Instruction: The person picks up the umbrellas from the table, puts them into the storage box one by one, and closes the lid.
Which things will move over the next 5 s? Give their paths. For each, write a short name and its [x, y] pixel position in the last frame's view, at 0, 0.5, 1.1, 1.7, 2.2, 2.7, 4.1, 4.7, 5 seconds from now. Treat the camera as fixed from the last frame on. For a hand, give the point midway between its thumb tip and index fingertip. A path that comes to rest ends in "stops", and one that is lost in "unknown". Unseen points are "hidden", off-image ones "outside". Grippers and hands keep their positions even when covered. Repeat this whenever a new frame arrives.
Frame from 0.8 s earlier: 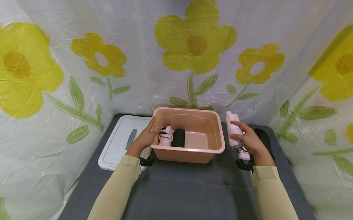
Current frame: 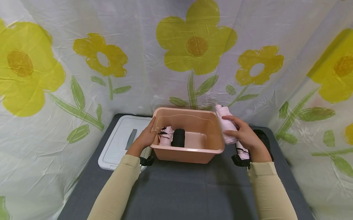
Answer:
light pink folded umbrella: [227, 125] [219, 125] [208, 124] [202, 126] [197, 128] [195, 131] [191, 139] stops
right hand: [219, 124] [213, 126] [202, 126] [195, 129] [191, 130] [190, 133] [182, 130] [189, 127] [192, 127]

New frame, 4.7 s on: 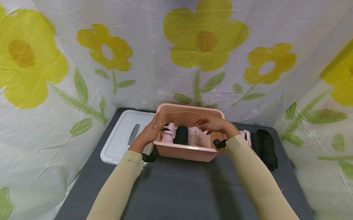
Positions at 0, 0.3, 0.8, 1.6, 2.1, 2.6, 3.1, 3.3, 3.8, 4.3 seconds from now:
right hand: [193, 125] [197, 125] [208, 124] [226, 122] [232, 127] [236, 133] [238, 137] [238, 138] stops

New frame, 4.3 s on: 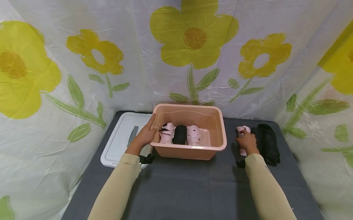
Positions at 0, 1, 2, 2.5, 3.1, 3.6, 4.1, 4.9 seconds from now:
pink folded umbrella with black lining: [244, 141] [241, 142] [242, 142] [240, 139] [238, 133] [234, 126] [227, 121] [212, 118]
right hand: [235, 135] [232, 140] [235, 137] [234, 133] [232, 127] [228, 122] [219, 117] [203, 117]

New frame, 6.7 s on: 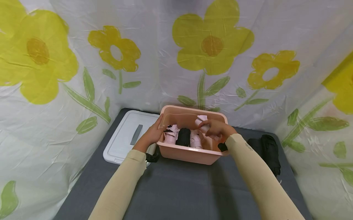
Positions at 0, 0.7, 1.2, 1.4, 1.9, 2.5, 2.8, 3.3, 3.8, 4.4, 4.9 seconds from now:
pink folded umbrella with black lining: [207, 130] [210, 140] stops
right hand: [200, 131] [199, 129] [202, 129] [203, 128] [209, 123] [219, 120] [224, 119] [230, 122] [236, 125] [241, 130] [245, 137]

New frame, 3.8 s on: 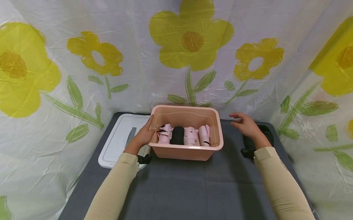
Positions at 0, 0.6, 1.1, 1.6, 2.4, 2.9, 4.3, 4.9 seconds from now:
compact black folded umbrella: [249, 144] [249, 144] [249, 144] [251, 145] [251, 144] [250, 145] [242, 136] [237, 127]
right hand: [226, 119] [233, 124] [237, 131] [241, 137] [241, 140] [242, 142] [234, 131] [229, 123]

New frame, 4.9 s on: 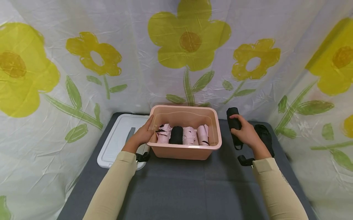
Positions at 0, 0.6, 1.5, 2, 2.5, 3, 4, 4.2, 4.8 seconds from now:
compact black folded umbrella: [235, 126] [228, 118] [208, 115] [205, 117] [202, 119] [199, 122] [195, 134] stops
right hand: [228, 122] [220, 115] [200, 113] [195, 116] [192, 120] [190, 123] [194, 123] [195, 123] [197, 124]

